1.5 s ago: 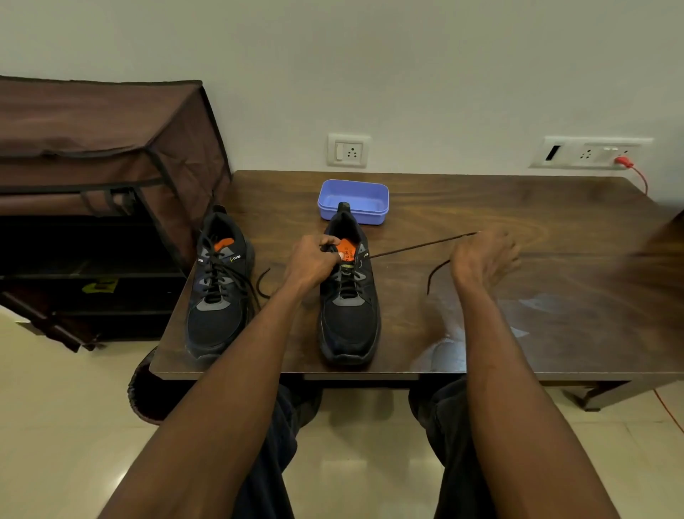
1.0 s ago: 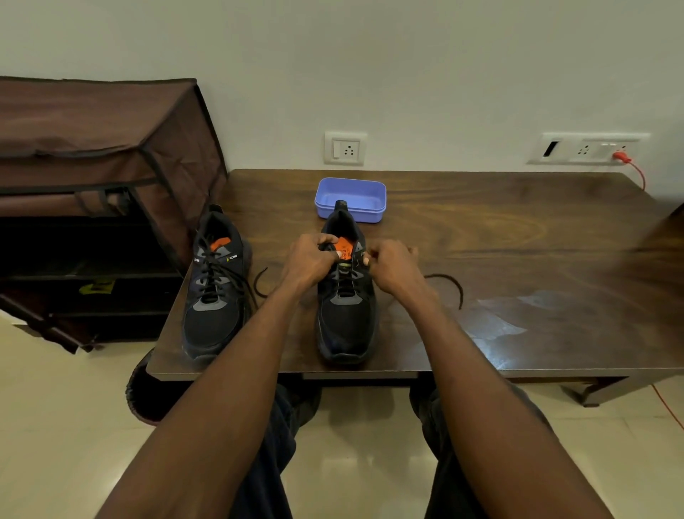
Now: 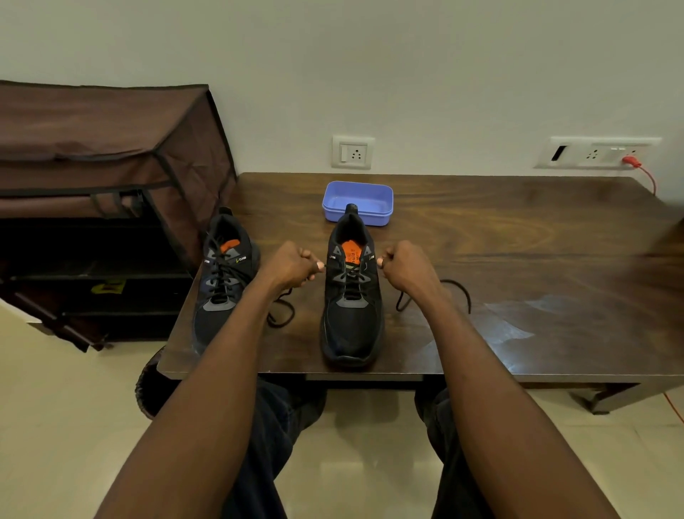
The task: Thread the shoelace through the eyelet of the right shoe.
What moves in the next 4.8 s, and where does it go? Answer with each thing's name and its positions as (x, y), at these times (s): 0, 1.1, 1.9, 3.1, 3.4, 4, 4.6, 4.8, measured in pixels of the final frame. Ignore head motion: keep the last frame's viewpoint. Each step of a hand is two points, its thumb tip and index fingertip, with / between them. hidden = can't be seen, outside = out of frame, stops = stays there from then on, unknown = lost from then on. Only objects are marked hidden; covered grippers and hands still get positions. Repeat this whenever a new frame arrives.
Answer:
black shoelace: (352, 276) (352, 275) (356, 272) (354, 277) (351, 279) (356, 294) (349, 281) (349, 281)
left hand: (320, 264)/(318, 273) (335, 296)/(336, 296) (353, 264)/(359, 255) (318, 275)/(336, 277) (312, 302)/(326, 311) (351, 316)/(329, 336) (295, 273)/(298, 279) (290, 251)/(292, 267)
right hand: (386, 261)/(386, 272) (388, 242)/(387, 236) (377, 248)/(379, 249) (389, 277)/(378, 282) (389, 304)/(387, 303) (406, 285)/(404, 294) (366, 284)/(369, 270) (377, 277)/(375, 283)

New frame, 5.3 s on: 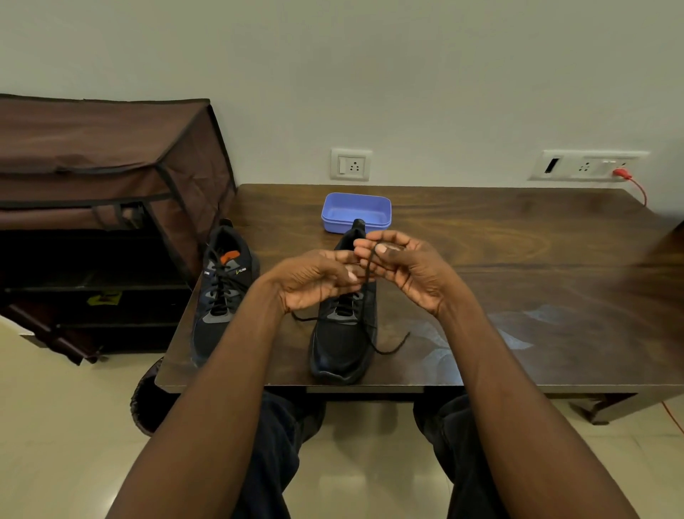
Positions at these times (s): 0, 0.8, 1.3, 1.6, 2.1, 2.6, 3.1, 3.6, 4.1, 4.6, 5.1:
black shoelace: (361, 287) (349, 282) (346, 294) (346, 301) (345, 289) (344, 290) (342, 290) (337, 277) (343, 288) (338, 284) (339, 283)
left hand: (355, 283)/(375, 267) (322, 264)/(318, 267) (324, 286)/(329, 286) (341, 289)/(335, 287) (330, 279)/(331, 279) (332, 280)/(333, 279) (333, 281)/(334, 280) (256, 241)/(265, 238) (328, 273)/(331, 275) (304, 258)/(296, 235) (314, 262)/(318, 266)
right hand: (377, 250)/(366, 240) (430, 267)/(433, 258) (359, 299)/(358, 306) (346, 301)/(342, 297) (363, 272)/(353, 276) (355, 280)/(349, 286) (355, 278)/(345, 281) (368, 264)/(359, 265) (366, 264)/(359, 264) (363, 265)/(358, 269) (365, 269)/(359, 274)

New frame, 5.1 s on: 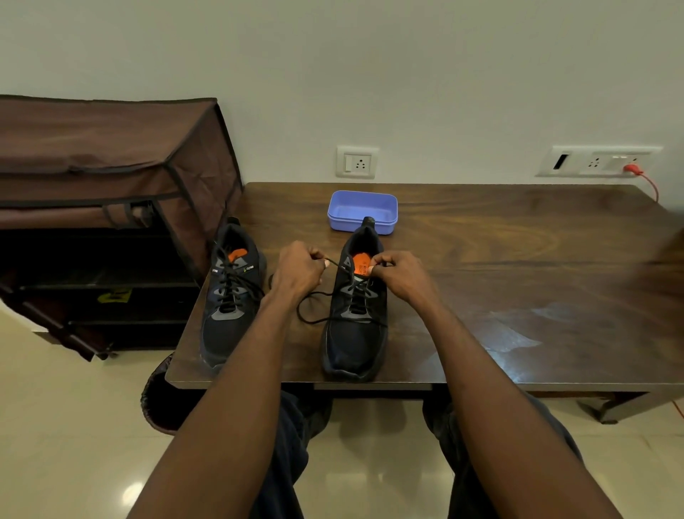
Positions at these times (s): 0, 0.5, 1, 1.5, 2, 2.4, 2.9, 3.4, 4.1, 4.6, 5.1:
black shoelace: (346, 280) (348, 282) (347, 282) (348, 284) (350, 289) (346, 291) (351, 285) (342, 298) (346, 288) (346, 290) (353, 290)
left hand: (321, 259)/(325, 263) (318, 266)/(319, 269) (318, 261)/(312, 258) (324, 265)/(330, 265) (335, 258)/(334, 259) (335, 276)/(336, 276) (345, 274)/(357, 266) (334, 273)/(337, 283) (307, 235)/(310, 244) (280, 250)/(287, 250) (283, 263)/(279, 265)
right hand: (373, 266)/(366, 271) (382, 266)/(364, 268) (388, 278)/(379, 272) (396, 285)/(397, 292) (368, 283)/(380, 291) (357, 279)/(356, 275) (383, 275)/(375, 273) (343, 316)/(364, 309) (370, 311)/(372, 317) (395, 287)/(383, 287) (414, 230)/(406, 232)

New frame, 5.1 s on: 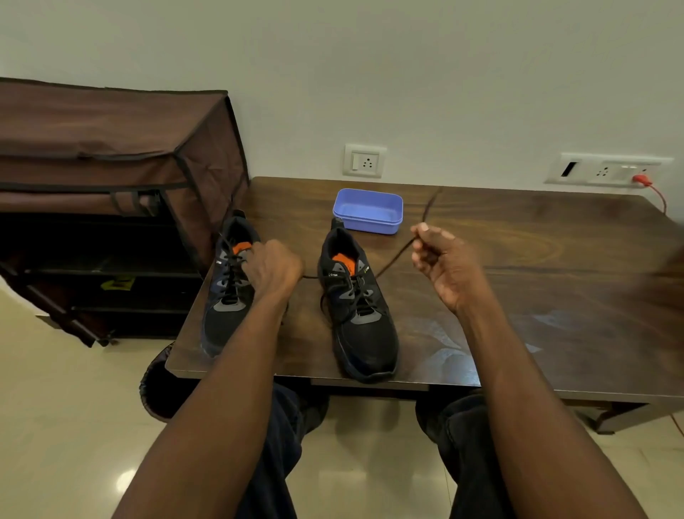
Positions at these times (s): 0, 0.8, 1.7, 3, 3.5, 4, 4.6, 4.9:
black shoelace: (355, 288) (355, 285) (358, 285) (327, 279) (327, 284) (344, 288) (346, 289) (349, 287)
left hand: (286, 259)/(282, 260) (340, 250)/(345, 252) (339, 266)/(347, 274) (307, 289)/(303, 299) (306, 219)/(314, 218) (347, 266)/(354, 270) (361, 262)/(360, 262) (356, 252)/(360, 257)
right hand: (418, 231)/(410, 232) (372, 266)/(370, 273) (369, 273)/(364, 279) (333, 272)/(338, 276) (345, 299)/(345, 301) (365, 248)/(361, 271) (362, 247)/(352, 247) (361, 251)/(354, 248)

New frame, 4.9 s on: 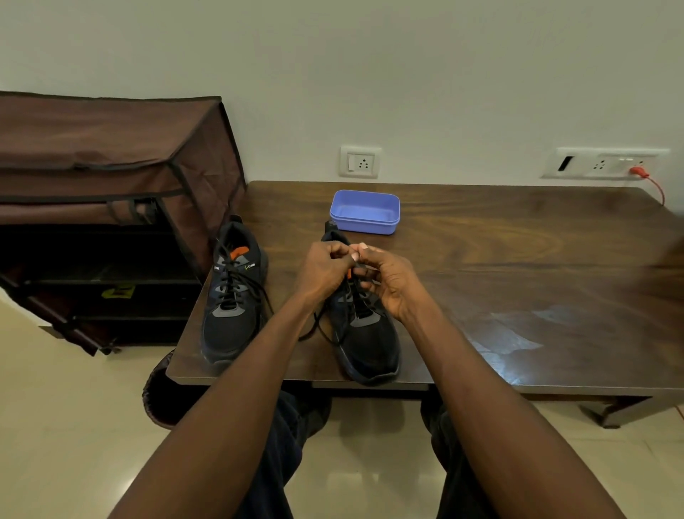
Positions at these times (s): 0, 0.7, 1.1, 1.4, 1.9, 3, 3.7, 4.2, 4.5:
black sneaker with orange tongue: (358, 307) (360, 306) (357, 307) (353, 308) (346, 313) (344, 314) (348, 314) stops
left hand: (354, 253)/(358, 258) (351, 269)/(353, 273) (343, 267)/(345, 270) (337, 268)/(337, 273) (332, 271)/(334, 285) (324, 262)/(331, 265) (339, 272)/(341, 276) (341, 268)/(342, 271) (344, 266)/(335, 265)
right hand: (358, 252)/(351, 249) (364, 277)/(364, 277) (351, 276)/(358, 283) (362, 276)/(371, 296) (360, 281)/(359, 294) (363, 276)/(355, 278) (363, 280)/(360, 277) (408, 260)/(417, 243) (374, 277)/(372, 287)

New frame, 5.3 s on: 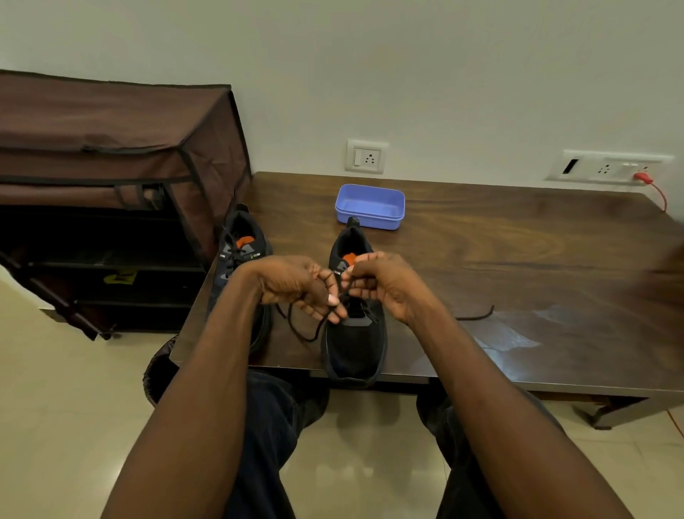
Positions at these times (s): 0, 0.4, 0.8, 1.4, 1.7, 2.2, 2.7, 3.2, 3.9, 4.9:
black shoelace: (342, 293) (360, 274) (357, 285) (354, 286) (351, 284) (351, 288) (350, 287) (350, 288) (349, 285) (353, 278)
left hand: (333, 304)/(337, 300) (347, 252)/(351, 249) (307, 282)/(296, 284) (325, 273)/(328, 280) (330, 263)/(328, 267) (333, 268)/(335, 268) (330, 269)/(335, 270) (335, 270)/(338, 271) (333, 270)/(332, 276) (305, 272)/(295, 277)
right hand: (350, 272)/(350, 266) (397, 225)/(396, 215) (408, 238)/(390, 228) (366, 255)/(359, 257) (363, 258)/(358, 258) (359, 265)/(349, 270) (351, 267)/(347, 270) (354, 247)/(354, 268) (359, 254)/(359, 274) (361, 258)/(357, 262)

